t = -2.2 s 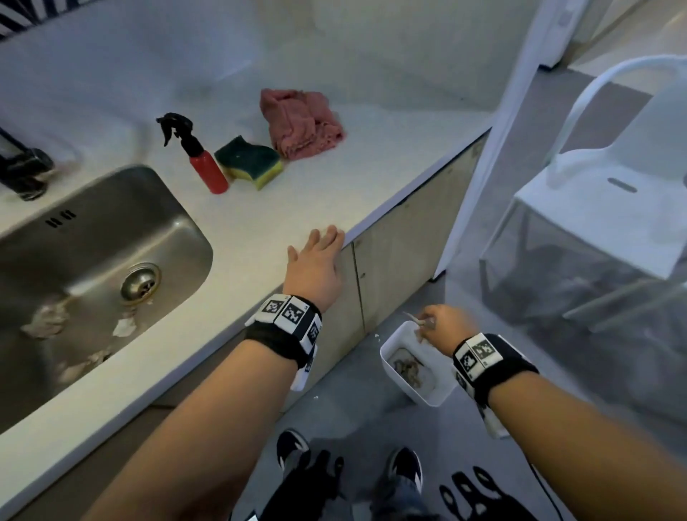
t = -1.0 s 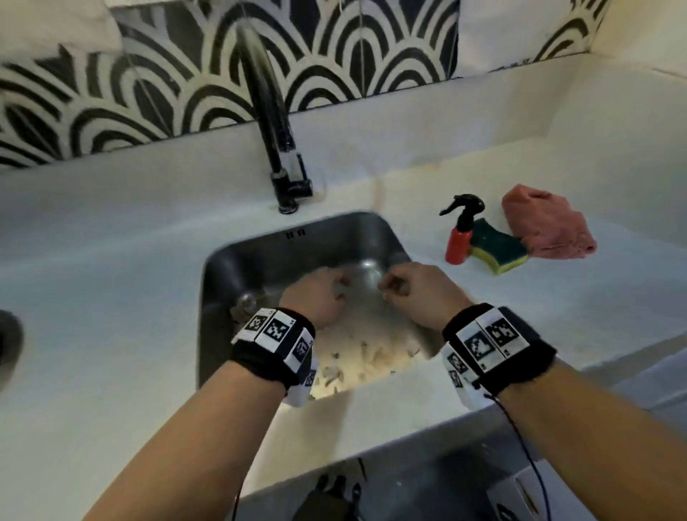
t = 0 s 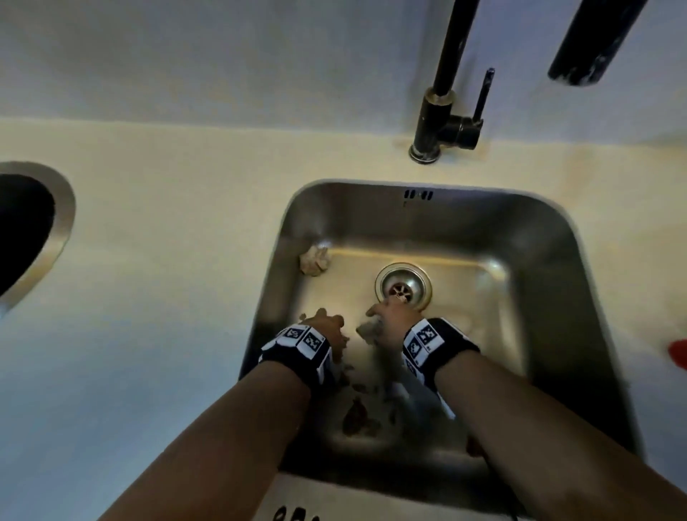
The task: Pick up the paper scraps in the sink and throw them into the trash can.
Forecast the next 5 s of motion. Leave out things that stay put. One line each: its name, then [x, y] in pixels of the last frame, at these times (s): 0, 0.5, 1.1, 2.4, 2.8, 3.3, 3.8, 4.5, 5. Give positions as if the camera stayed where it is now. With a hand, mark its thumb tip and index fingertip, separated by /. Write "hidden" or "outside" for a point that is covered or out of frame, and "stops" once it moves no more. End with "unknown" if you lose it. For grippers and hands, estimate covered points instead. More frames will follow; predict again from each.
white paper scrap: [368, 331] [369, 356] [397, 351] outside outside outside hidden hidden hidden
torn grayish paper scraps: [369, 406] [341, 354] [373, 338] outside outside outside hidden hidden hidden
left hand: [344, 349]/[337, 327] [336, 378]/[337, 343] [374, 334]/[367, 330] outside outside outside outside outside [351, 300]/[350, 287]
right hand: [375, 337]/[369, 315] [395, 376]/[373, 348] [401, 341]/[396, 341] outside outside outside outside outside [442, 316]/[432, 305]

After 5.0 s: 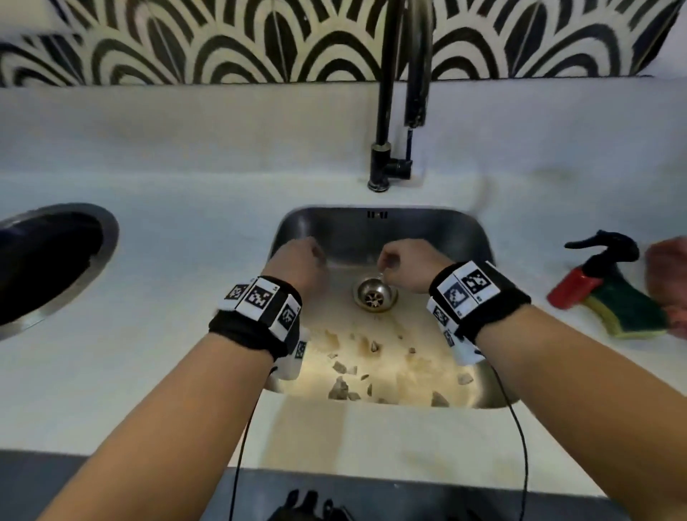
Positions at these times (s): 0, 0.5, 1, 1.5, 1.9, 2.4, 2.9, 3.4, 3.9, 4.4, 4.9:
crumpled paper wad: [304, 273] [304, 273] [299, 273] [300, 317] [310, 312] [324, 304] [456, 318] outside outside outside hidden
left hand: [324, 266]/[324, 261] [286, 264]/[284, 252] [280, 258]/[277, 239] [279, 254]/[276, 236] [277, 262]/[275, 240] [292, 258]/[296, 245] [433, 296]/[439, 276] [646, 438]/[646, 407] outside outside outside
right hand: [385, 273]/[379, 269] [331, 273]/[322, 264] [314, 291]/[302, 270] [294, 343]/[289, 322] [302, 344]/[301, 343] [321, 300]/[329, 305] [455, 325]/[458, 324] outside outside outside outside

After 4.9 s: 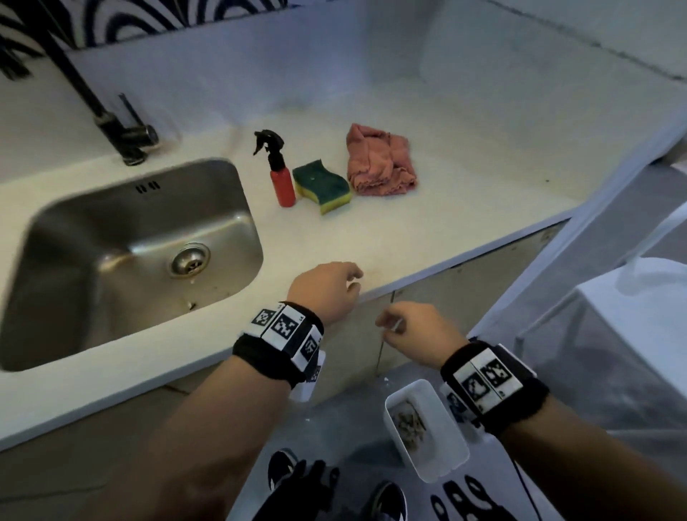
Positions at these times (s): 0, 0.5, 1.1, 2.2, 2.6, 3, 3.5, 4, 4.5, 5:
flat brownish paper scraps: [244, 321] [244, 321] [244, 321] [228, 297] [222, 289] [231, 296] [232, 244] [277, 225] [453, 359] hidden
left hand: [358, 280]/[363, 270] [215, 242]/[226, 234] [232, 288]/[250, 273] [251, 321]/[255, 321] [225, 290]/[223, 288] [233, 297]/[236, 298] [240, 251]/[240, 249] [299, 238]/[286, 217] [404, 293]/[411, 275] [415, 305]/[423, 268]
right hand: [383, 328]/[376, 324] [258, 254]/[258, 247] [245, 247]/[250, 232] [249, 245]/[252, 233] [248, 246]/[252, 237] [249, 246]/[252, 237] [247, 247]/[249, 234] [282, 243]/[287, 229] [443, 360]/[440, 357] [465, 391]/[451, 379]

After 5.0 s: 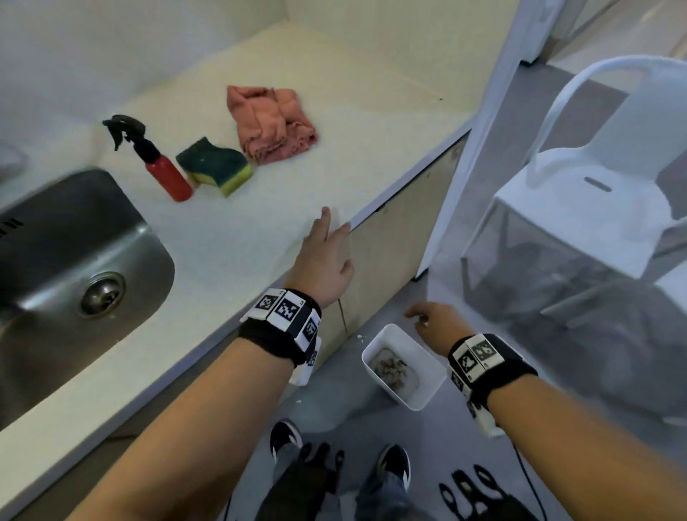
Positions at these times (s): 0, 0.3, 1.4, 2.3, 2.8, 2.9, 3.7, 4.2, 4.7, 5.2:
clump of dark wet paper scraps: [114, 405] [114, 405] [114, 405] [114, 405] [114, 405] [114, 405] [107, 383] [23, 314] [107, 246] [379, 313]
small gray paper scraps: hidden hidden hidden [100, 341] [98, 338] [93, 342] [89, 366] [13, 292] [132, 220] [405, 306]
left hand: [349, 259]/[346, 220] [352, 259]/[347, 219] [45, 277]/[51, 256] [29, 333]/[40, 319] [101, 376]/[99, 360] [109, 383]/[105, 360] [94, 387]/[100, 385] [29, 320]/[30, 311] [118, 255]/[110, 245] [383, 316]/[383, 311]
right hand: [421, 323]/[407, 317] [424, 323]/[414, 322] [113, 268]/[106, 269] [87, 304]/[86, 304] [118, 347]/[115, 339] [123, 349]/[117, 344] [121, 362]/[125, 361] [46, 300]/[49, 306] [159, 242]/[161, 239] [399, 310]/[402, 312]

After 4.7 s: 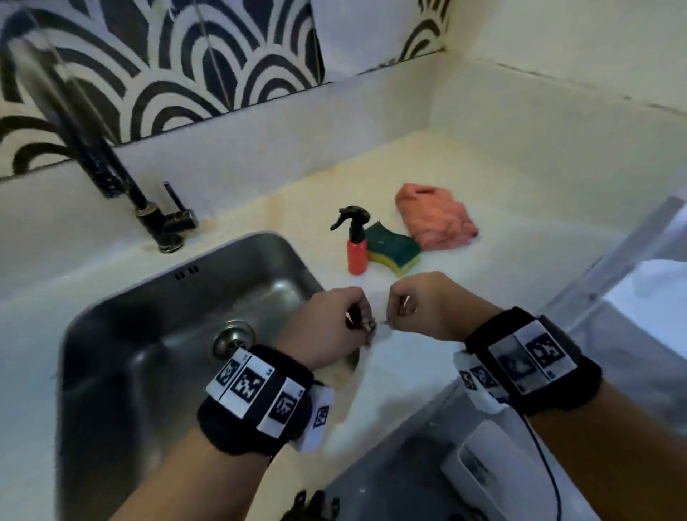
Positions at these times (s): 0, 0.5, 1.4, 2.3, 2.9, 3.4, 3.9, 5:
clump of dark wet paper scraps: [366, 323] [576, 427] [547, 461] hidden hidden hidden hidden hidden
small gray paper scraps: [404, 306] [615, 427] hidden hidden hidden hidden hidden hidden
tiny wet paper bits: [250, 462] [250, 462] [250, 462] [250, 462] [250, 462] [250, 462] [239, 468] [267, 435]
left hand: [365, 331]/[368, 323] [580, 432]/[577, 426] [531, 438]/[530, 437] [314, 310]/[313, 300] [163, 345]/[162, 329] [117, 361]/[90, 339] [116, 368]/[88, 349] [116, 369]/[94, 348]
right hand: [395, 323]/[396, 320] [592, 427]/[590, 428] [573, 443]/[559, 439] [328, 298]/[322, 299] [227, 370]/[218, 370] [233, 409]/[226, 410] [245, 463]/[212, 474] [282, 434]/[271, 437]

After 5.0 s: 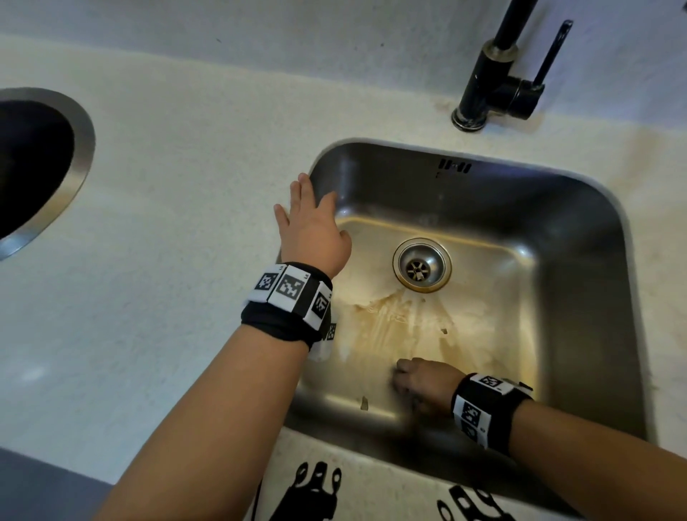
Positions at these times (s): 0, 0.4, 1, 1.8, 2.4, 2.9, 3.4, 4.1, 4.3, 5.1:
tiny wet paper bits: [401, 385] [395, 392] [360, 400] [447, 328] [482, 302] [666, 350] outside outside hidden hidden
left hand: [340, 229]/[333, 189] [338, 229]/[334, 192] [338, 229]/[332, 191] [386, 268]/[387, 242] [397, 295]/[398, 277] [533, 326]/[538, 302] outside outside outside outside
right hand: [415, 399]/[400, 386] [402, 398]/[392, 398] [368, 404]/[362, 399] [443, 330]/[441, 325] [483, 304]/[468, 301] [654, 343]/[618, 330] outside outside outside outside

